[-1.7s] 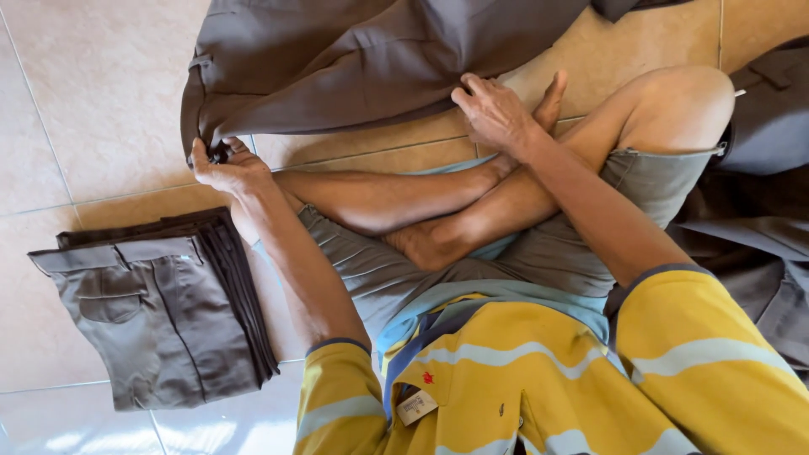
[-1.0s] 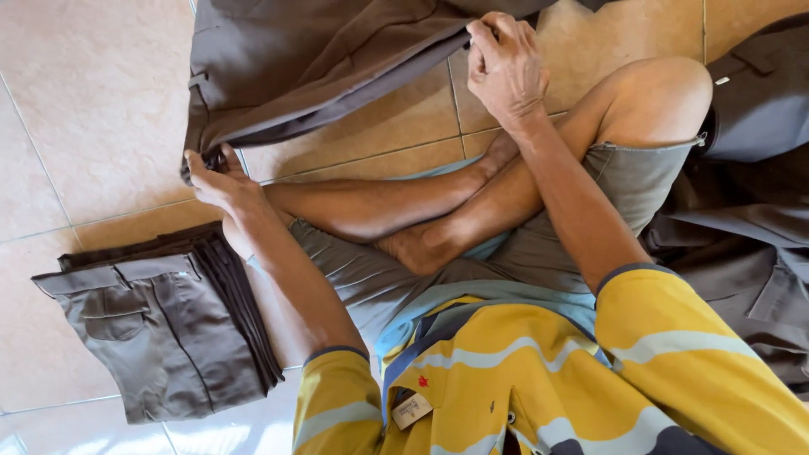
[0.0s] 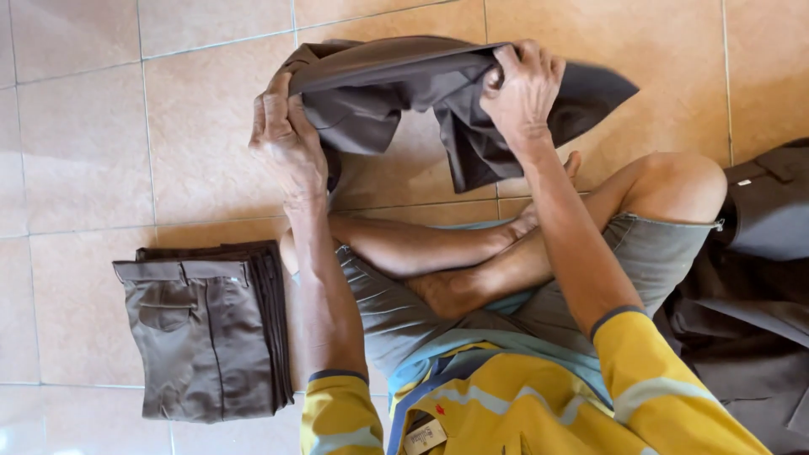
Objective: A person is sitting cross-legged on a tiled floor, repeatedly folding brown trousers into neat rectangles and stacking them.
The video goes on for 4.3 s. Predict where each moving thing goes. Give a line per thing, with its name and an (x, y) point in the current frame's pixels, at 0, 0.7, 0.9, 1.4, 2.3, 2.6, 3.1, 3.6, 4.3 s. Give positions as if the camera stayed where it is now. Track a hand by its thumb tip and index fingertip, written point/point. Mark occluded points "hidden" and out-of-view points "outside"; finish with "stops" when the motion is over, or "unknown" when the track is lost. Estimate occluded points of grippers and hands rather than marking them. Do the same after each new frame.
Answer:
brown trousers: (417, 82) (372, 109) (368, 110) (350, 47) (390, 120) (380, 105) (371, 121) (355, 125) (365, 127)
left hand: (287, 93)/(283, 72) (218, 104)/(220, 91) (209, 98)/(212, 86) (169, 84)/(163, 59) (374, 176)/(356, 143) (424, 166)/(378, 126) (363, 164)/(352, 158) (350, 182)/(328, 158) (282, 195)/(274, 198)
right hand: (501, 76)/(502, 64) (514, 81)/(519, 85) (505, 107)/(515, 104) (640, 20)/outside (568, 120)/(585, 116) (540, 86)/(535, 80) (538, 112)/(562, 107) (531, 115)/(543, 95) (577, 55)/(584, 66)

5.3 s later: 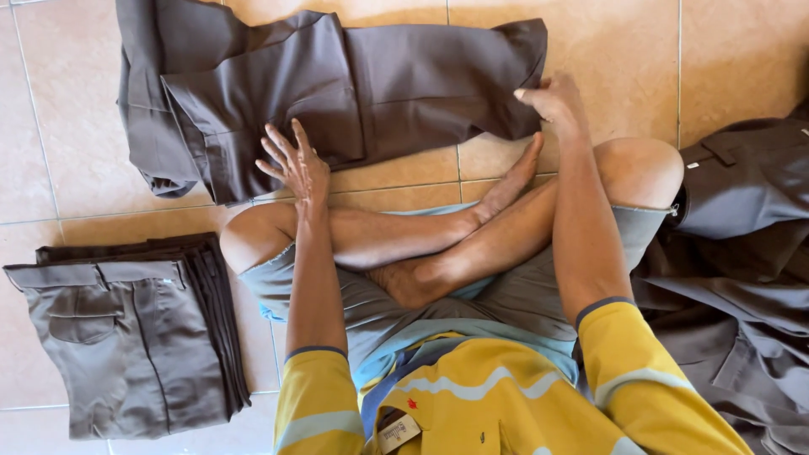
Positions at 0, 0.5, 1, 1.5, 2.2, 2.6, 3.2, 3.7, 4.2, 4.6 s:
brown trousers: (329, 99) (338, 93) (340, 91) (335, 90) (339, 94) (339, 100) (348, 101) (338, 91) stops
left hand: (310, 155)/(298, 121) (315, 167)/(299, 127) (313, 168)/(298, 128) (310, 161)/(295, 125) (252, 153)/(209, 159) (246, 152)/(228, 140) (482, 183)/(476, 163) (323, 145)/(308, 149) (340, 171)/(328, 164) (305, 134)/(303, 164)
right hand: (524, 87)/(548, 87) (550, 30)/outside outside/(583, 10) (531, 52)/(574, 44) (483, 109)/(492, 76) (472, 100)/(492, 77) (474, 51)/(496, 30) (507, 8)/outside (537, 48)/(545, 53) (539, 71)/(551, 74)

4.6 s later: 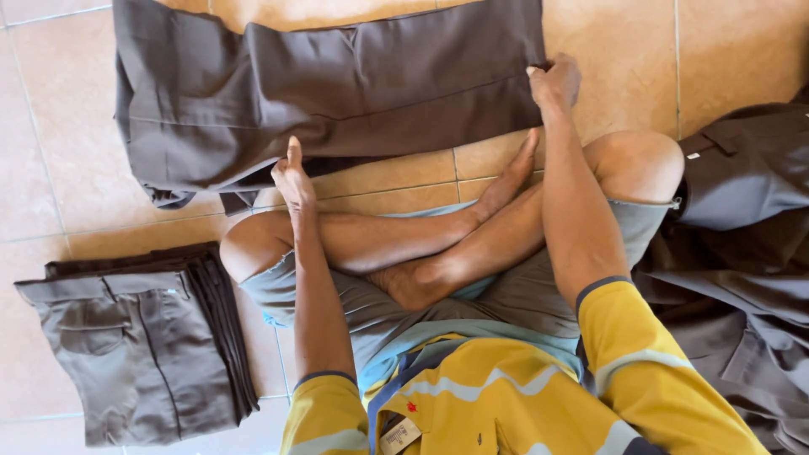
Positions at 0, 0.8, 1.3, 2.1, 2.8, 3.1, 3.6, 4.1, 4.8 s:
brown trousers: (329, 95) (341, 102) (336, 101) (349, 100) (282, 108) (296, 108) (404, 83) (397, 89) (393, 73)
left hand: (297, 145)/(297, 175) (349, 66)/(351, 47) (335, 34)/(336, 30) (438, 101)/(407, 79) (462, 161)/(460, 146) (465, 160)/(458, 132) (375, 161)/(379, 170) (250, 165)/(270, 164) (225, 102)/(276, 117)
right hand: (532, 68)/(544, 71) (544, 66)/(546, 65) (539, 70)/(547, 70) (609, 36)/(625, 26) (342, 40)/(364, 49) (445, 94)/(465, 100) (582, 61)/(617, 26) (476, 99)/(491, 62) (473, 100)/(491, 63)

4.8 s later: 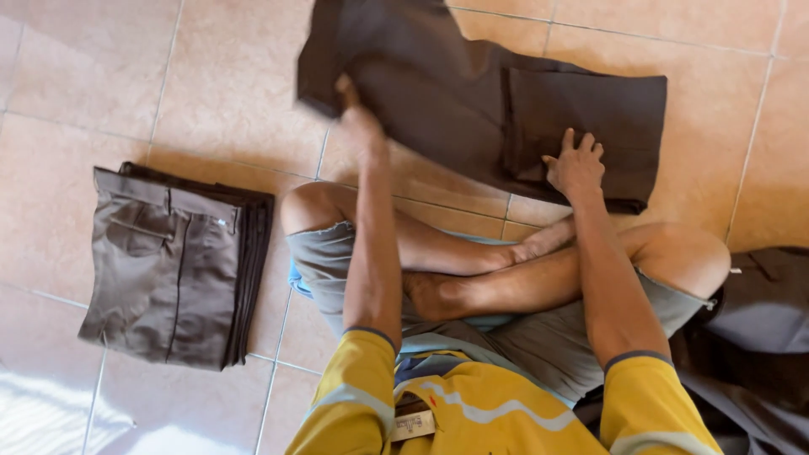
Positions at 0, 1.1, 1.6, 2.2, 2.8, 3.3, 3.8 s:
brown trousers: (487, 107) (472, 113) (488, 128) (492, 130) (491, 137) (492, 138) (490, 127)
left hand: (346, 78)/(375, 108) (448, 155)/(429, 112) (467, 171)/(450, 137) (380, 107)/(363, 107) (396, 111)/(402, 134) (425, 106)/(419, 114) (367, 52)/(343, 28)
right hand: (544, 157)/(572, 130) (608, 153)/(635, 148) (496, 180)/(519, 139) (491, 182)/(516, 138) stops

